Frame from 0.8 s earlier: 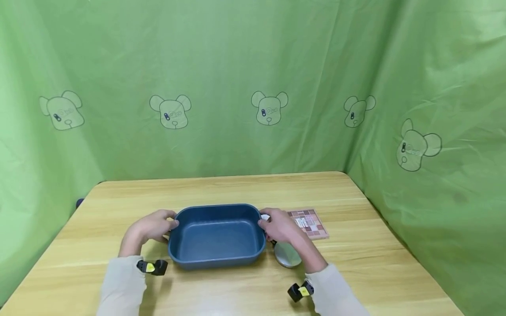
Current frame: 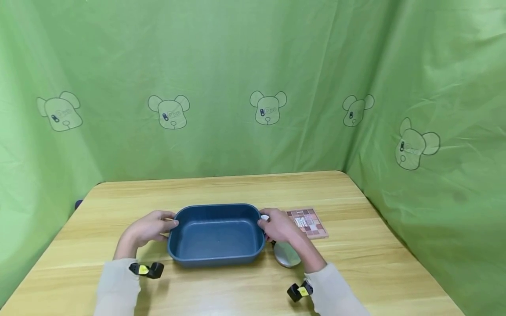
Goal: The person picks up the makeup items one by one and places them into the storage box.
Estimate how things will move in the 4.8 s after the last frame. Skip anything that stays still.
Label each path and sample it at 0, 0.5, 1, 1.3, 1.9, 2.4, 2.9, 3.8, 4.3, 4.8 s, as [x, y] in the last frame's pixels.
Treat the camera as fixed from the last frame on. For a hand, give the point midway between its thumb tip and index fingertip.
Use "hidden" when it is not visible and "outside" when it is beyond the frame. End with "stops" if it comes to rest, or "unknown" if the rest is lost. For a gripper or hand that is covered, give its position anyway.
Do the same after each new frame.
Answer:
right hand: [269, 216] [270, 216] [270, 217] [270, 218] [270, 219] [271, 217] [281, 208] [306, 195] [313, 199] [319, 202]

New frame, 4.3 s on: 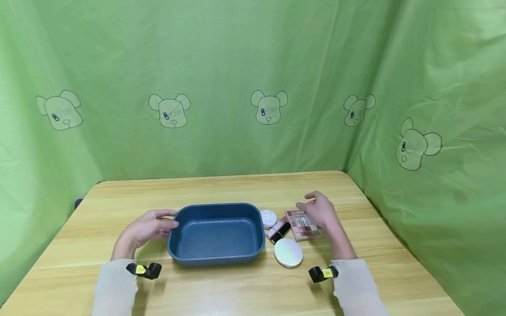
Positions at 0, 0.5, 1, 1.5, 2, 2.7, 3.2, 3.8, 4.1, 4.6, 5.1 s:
right hand: [313, 199] [319, 202] [320, 207] [317, 216] stops

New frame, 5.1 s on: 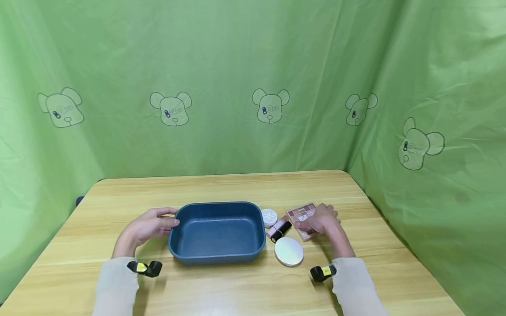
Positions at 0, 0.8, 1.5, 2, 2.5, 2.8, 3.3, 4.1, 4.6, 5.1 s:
square pink-brown eyeshadow palette: [308, 220] [309, 219] [309, 219] [310, 218] [310, 218] [310, 218] [309, 216] [307, 210] [300, 209] [296, 208]
right hand: [321, 217] [329, 210] [329, 207] [329, 208] [326, 208] [327, 209] [326, 207] [325, 199] [320, 197] [317, 195]

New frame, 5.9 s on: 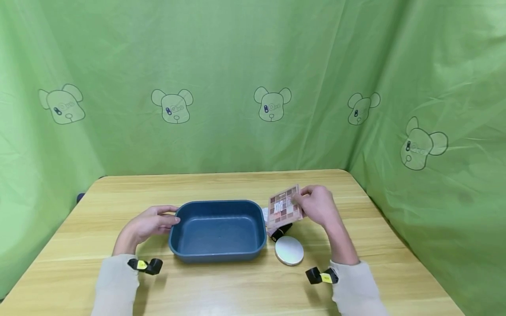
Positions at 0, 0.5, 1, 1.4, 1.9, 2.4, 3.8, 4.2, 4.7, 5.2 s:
square pink-brown eyeshadow palette: [285, 208] [273, 207] [264, 209] [253, 213] [246, 218] [240, 224] [224, 226] [223, 227] [221, 226] [215, 227]
right hand: [307, 196] [296, 196] [286, 197] [275, 200] [268, 205] [259, 211] [243, 214] [240, 214] [240, 214] [237, 218]

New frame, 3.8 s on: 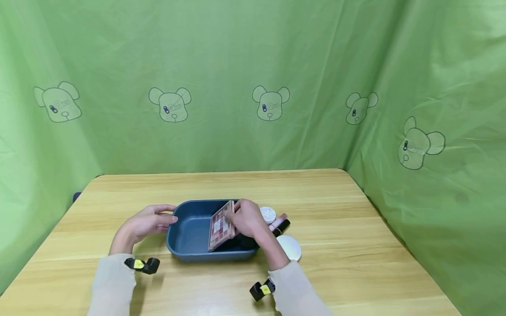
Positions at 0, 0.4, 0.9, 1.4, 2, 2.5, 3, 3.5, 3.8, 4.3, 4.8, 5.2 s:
square pink-brown eyeshadow palette: [222, 226] [220, 226] [218, 225] [213, 226] [204, 228] [199, 229] [195, 230] [196, 231] stops
right hand: [241, 213] [238, 213] [237, 213] [235, 217] [228, 221] [222, 222] [219, 224] [221, 224] [222, 222] [223, 227] [223, 232] [223, 233]

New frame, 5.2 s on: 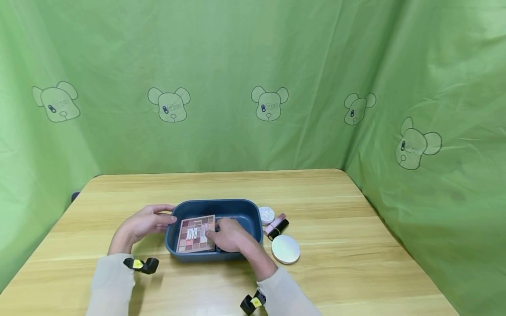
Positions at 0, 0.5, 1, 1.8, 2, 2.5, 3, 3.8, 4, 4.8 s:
right hand: [222, 233] [221, 235] [221, 233] [226, 224] [228, 222] [233, 218] [244, 211] [261, 200] [266, 198] [276, 197]

